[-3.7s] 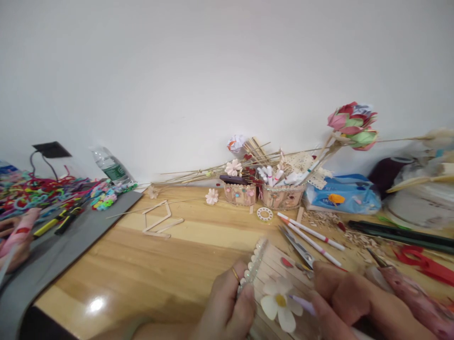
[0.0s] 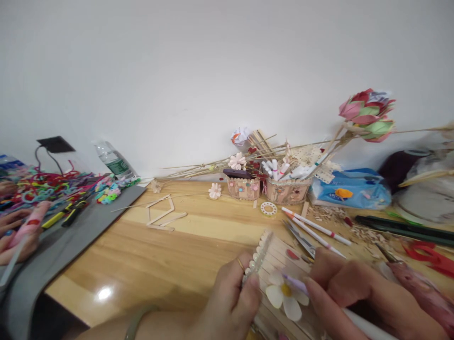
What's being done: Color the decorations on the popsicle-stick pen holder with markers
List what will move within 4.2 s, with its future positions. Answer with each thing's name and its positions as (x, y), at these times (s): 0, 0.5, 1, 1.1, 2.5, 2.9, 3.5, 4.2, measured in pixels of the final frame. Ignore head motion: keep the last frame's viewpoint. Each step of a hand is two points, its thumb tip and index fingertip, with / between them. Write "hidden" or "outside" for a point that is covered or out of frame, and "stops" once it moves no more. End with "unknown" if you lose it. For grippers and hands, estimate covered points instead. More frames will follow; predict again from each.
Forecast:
popsicle-stick pen holder with white flower and lace: (285, 288) (287, 286) (288, 287) (296, 288) (290, 287) (296, 289) (289, 283) (253, 224)
white marker with purple tip: hidden hidden (356, 308) (391, 305) hidden (400, 307) (401, 284) (417, 282)
left hand: (260, 271)/(273, 285) (257, 270)/(267, 288) (258, 270)/(265, 285) (256, 268)/(265, 284) (257, 266)/(268, 284) (258, 266)/(268, 282) (253, 260)/(266, 272) (249, 236)/(255, 218)

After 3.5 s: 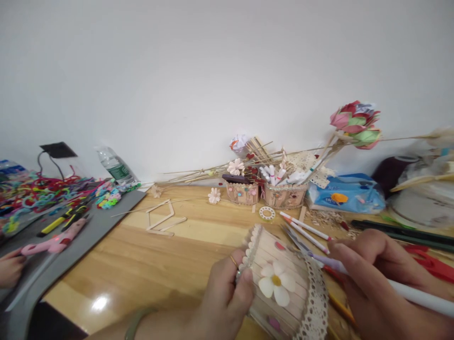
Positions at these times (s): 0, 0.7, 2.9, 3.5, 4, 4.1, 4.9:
popsicle-stick pen holder with white flower and lace: (285, 285) (251, 229) (247, 232) (243, 229) stops
white marker with purple tip: (387, 284) (400, 281) (431, 329) (313, 188) hidden hidden hidden
left hand: (251, 263)/(263, 276) (247, 240)/(253, 223) (247, 317)/(249, 288) (241, 242)/(248, 236) (240, 241)/(250, 237) (240, 241)/(250, 237) (243, 244)/(249, 240)
right hand: (333, 246)/(356, 276) (313, 239)/(336, 260) (342, 276)/(336, 286) (329, 190)/(329, 191) (290, 160)/(288, 166) (288, 164)/(289, 164) (275, 163)/(282, 164)

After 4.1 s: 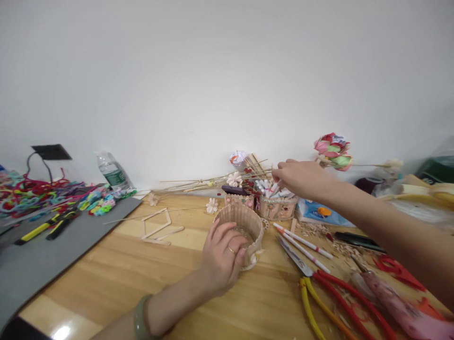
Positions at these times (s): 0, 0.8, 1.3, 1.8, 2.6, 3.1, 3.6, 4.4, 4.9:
popsicle-stick pen holder with white flower and lace: (241, 236) (240, 233) (244, 249) (243, 247) (246, 248) (242, 246) (240, 245) stops
white marker with red band: hidden hidden (273, 186) (294, 160) (274, 180) hidden hidden hidden hidden
left hand: (239, 248)/(248, 244) (242, 250)/(247, 247) (221, 226)/(228, 237) (219, 221)/(224, 236) (220, 223)/(225, 238) (219, 222)/(224, 236) (218, 221)/(223, 236) (217, 221)/(222, 236) (218, 223)/(222, 239)
right hand: (281, 179)/(281, 179) (269, 178)/(276, 179) (275, 181)/(280, 179) (301, 149)/(303, 151) (276, 172)/(274, 166) (274, 183)/(266, 184) (275, 182)/(270, 188) (270, 177)/(268, 180) (270, 177)/(265, 179)

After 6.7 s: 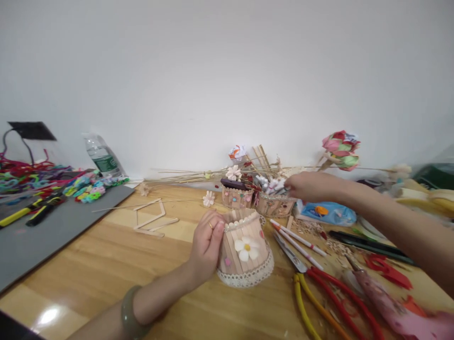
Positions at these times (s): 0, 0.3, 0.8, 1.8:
right hand: (285, 196)/(283, 190) (275, 184)/(274, 178) (277, 184)/(275, 179) (303, 157)/(298, 146)

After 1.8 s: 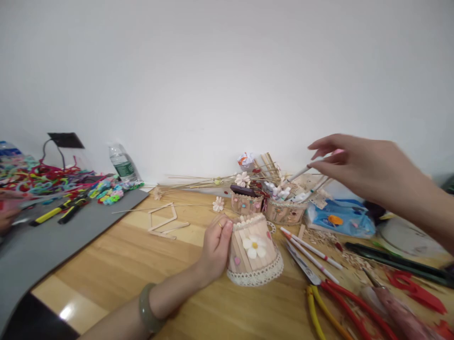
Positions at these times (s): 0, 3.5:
popsicle-stick pen holder with white flower and lace: (253, 249) (264, 262)
white marker with pale band: (306, 169) outside
left hand: (228, 221)/(231, 238) (256, 236)/(240, 251)
right hand: (311, 165)/(306, 155) (431, 315)/(389, 308)

